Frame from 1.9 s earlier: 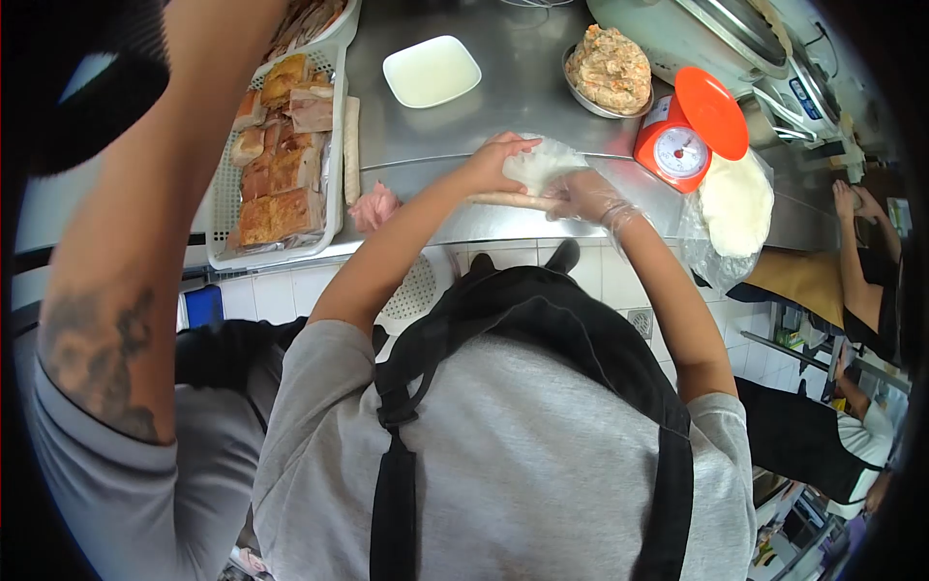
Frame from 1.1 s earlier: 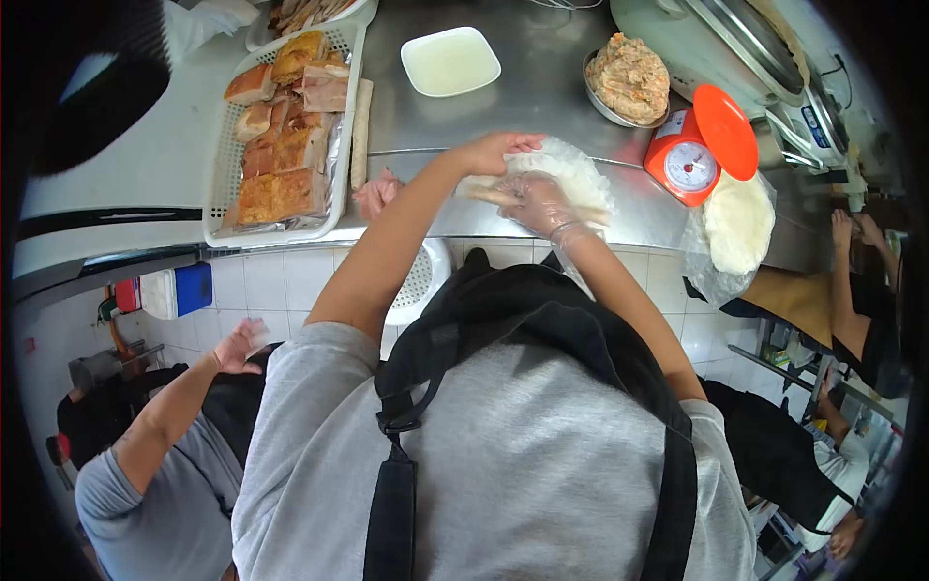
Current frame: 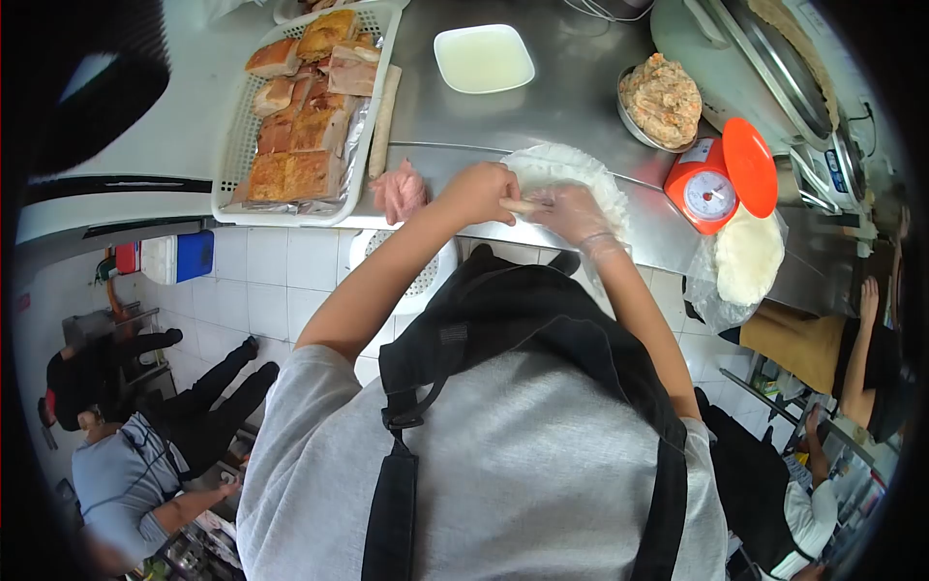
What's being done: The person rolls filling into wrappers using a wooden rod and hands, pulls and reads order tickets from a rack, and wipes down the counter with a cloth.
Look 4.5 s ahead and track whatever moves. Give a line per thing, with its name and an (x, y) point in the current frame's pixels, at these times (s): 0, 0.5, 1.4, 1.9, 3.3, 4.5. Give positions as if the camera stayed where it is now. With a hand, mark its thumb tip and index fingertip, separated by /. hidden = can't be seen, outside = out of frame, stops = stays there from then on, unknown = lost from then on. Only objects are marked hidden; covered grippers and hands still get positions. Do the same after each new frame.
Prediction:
left hand: (511, 224)/(510, 199) (503, 220)/(504, 198) (502, 196)/(516, 177) (543, 218)/(557, 199) (545, 217)/(571, 171) (535, 199)/(546, 175)
right hand: (530, 219)/(531, 201) (563, 233)/(571, 217) (547, 220)/(552, 206) (557, 218)/(560, 204) (570, 217)/(570, 199) (582, 223)/(587, 206)

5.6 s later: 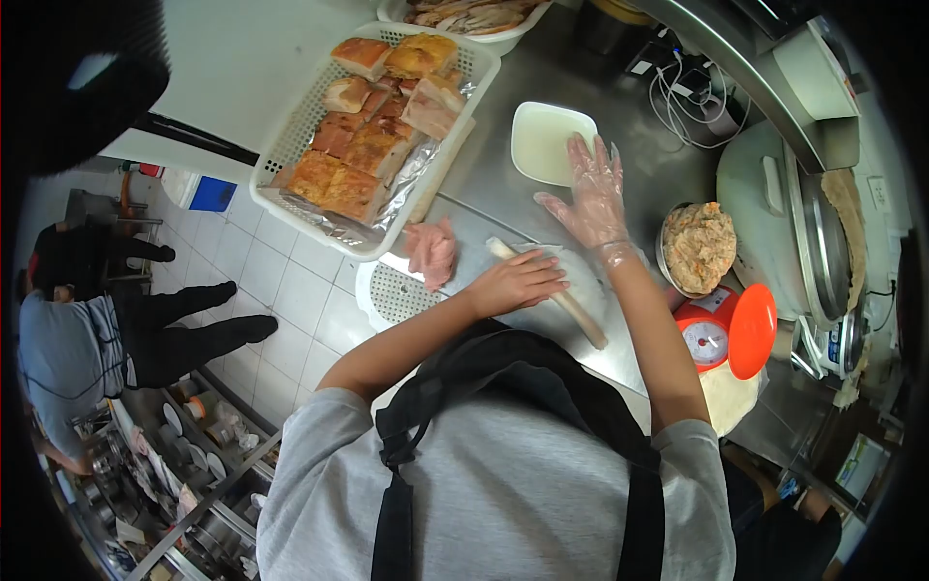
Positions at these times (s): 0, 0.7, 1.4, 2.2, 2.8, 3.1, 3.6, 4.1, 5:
left hand: (543, 298)/(566, 285) (524, 294)/(545, 288) (528, 292)/(534, 289) stops
right hand: (541, 199)/(574, 142) (544, 310)/(532, 253) (574, 345)/(581, 287) (545, 323)/(552, 265) (564, 323)/(582, 259) unknown

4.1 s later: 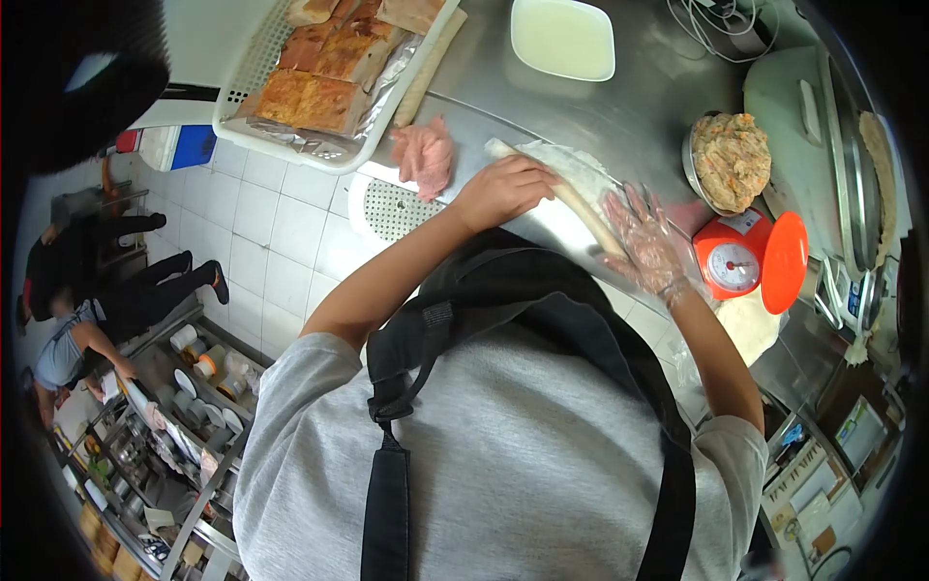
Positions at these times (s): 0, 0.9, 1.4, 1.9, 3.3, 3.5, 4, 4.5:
left hand: (541, 197)/(548, 194) (539, 197)/(549, 192) (539, 198)/(548, 195) (541, 196)/(550, 194) (557, 200)/(571, 191) (560, 199)/(573, 189) (567, 190)/(574, 181) (565, 199)/(596, 177)
right hand: (599, 262)/(605, 200) (617, 279)/(619, 228) (603, 273)/(615, 214) (594, 264)/(611, 203) (579, 232)/(587, 203) (574, 217)/(586, 196) (591, 227)/(613, 202) (586, 208)/(589, 189)

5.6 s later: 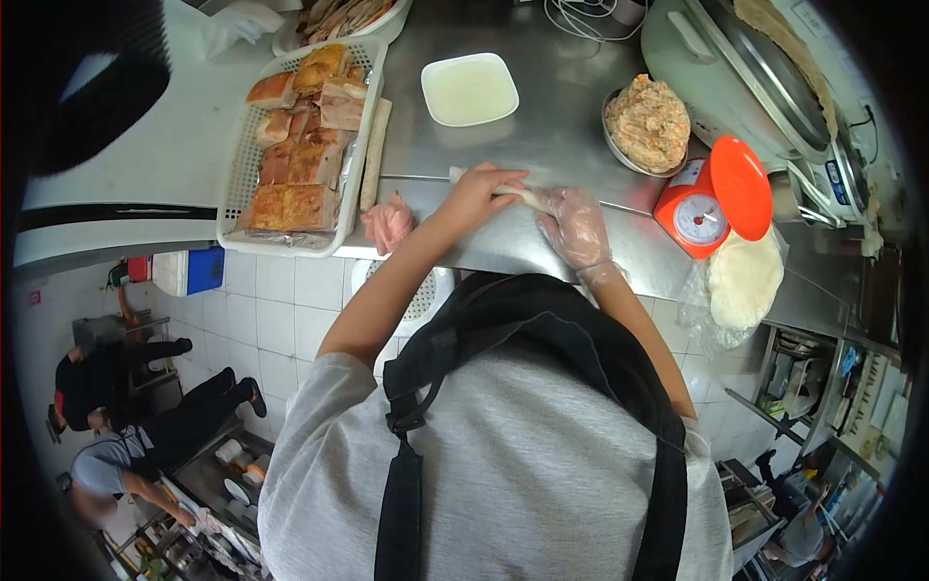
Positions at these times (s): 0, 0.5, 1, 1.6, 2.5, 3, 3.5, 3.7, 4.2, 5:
long spring roll in white wrapper: (525, 196) (528, 193) (532, 184) (537, 177) (528, 140) (514, 166) (594, 185) (625, 194) (660, 207) (668, 247)
left hand: (515, 202)/(528, 172) (527, 205)/(539, 166) (524, 196)/(537, 161) (528, 187)/(540, 159) (573, 136)/(569, 128) (554, 154)/(525, 179) (622, 188)/(610, 196) (649, 193)/(633, 210) (673, 215)/(656, 228) (683, 269)/(673, 245)
right hand: (543, 212)/(538, 192) (555, 200)/(553, 195) (549, 199)/(550, 183) (582, 209)/(579, 186) (537, 212)/(543, 163) (502, 233)/(511, 170) (627, 242)/(632, 195) (644, 252)/(651, 214) (671, 255)/(678, 232) (692, 273)/(696, 255)

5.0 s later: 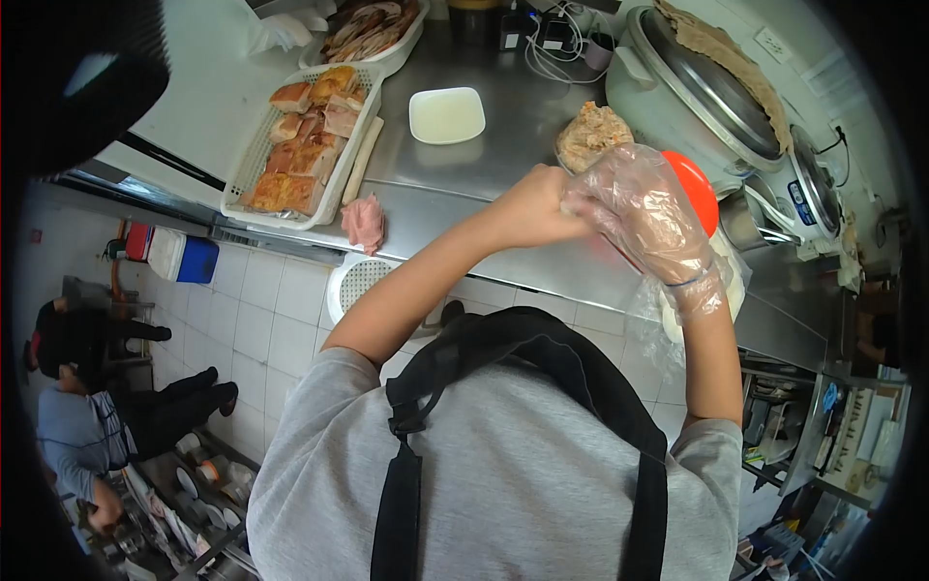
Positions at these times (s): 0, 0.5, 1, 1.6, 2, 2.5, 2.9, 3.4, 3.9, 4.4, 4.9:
long spring roll in white wrapper: (568, 200) (556, 191) (564, 166) (563, 176) (539, 182) (516, 188) (493, 234) (507, 201) (534, 182) (540, 196) (553, 200)
left hand: (590, 227)/(583, 212) (586, 215)/(581, 194) (597, 188)/(587, 183) (590, 193)/(592, 185) (579, 201)/(583, 192) (509, 117)/(499, 153) (447, 170)/(446, 189) (537, 221)/(551, 187) (556, 182)/(535, 198) (550, 208)/(549, 198) (574, 208)/(568, 206)
right hand: (584, 213)/(583, 194) (574, 213)/(574, 191) (587, 199)/(596, 157) (571, 210)/(576, 173) (557, 218)/(571, 186) (508, 187)/(508, 179) (512, 264)/(513, 261) (524, 213)/(536, 193) (528, 221)/(540, 184) (537, 217)/(555, 194) (565, 207)/(576, 197)

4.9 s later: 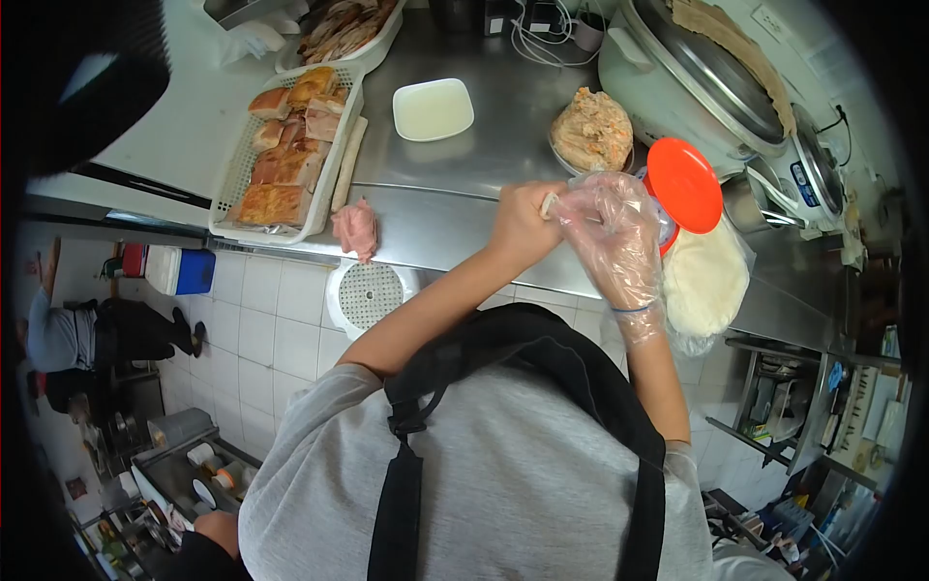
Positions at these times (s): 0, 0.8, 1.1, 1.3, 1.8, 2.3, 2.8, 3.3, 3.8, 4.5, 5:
long spring roll in white wrapper: (550, 205) (549, 204) hidden hidden hidden hidden hidden hidden hidden (444, 196) (396, 180)
left hand: (573, 209)/(567, 207) (568, 207)/(569, 204) (576, 227)/(569, 222) (589, 230)/(580, 221) (597, 235)/(597, 208) (593, 242)/(572, 229) (607, 242)/(585, 233) (589, 244)/(595, 227) (574, 263)/(580, 250) (419, 123)/(427, 154) (366, 223)/(338, 197)
right hand: (564, 214)/(575, 204) (564, 213)/(568, 197) (570, 221)/(567, 203) (572, 216)/(576, 197) (571, 242)/(558, 215) (584, 232)/(582, 214) (591, 230)/(591, 218) (586, 262)/(590, 235) (563, 281)/(581, 255) (436, 238)/(441, 202) (385, 198)/(396, 183)

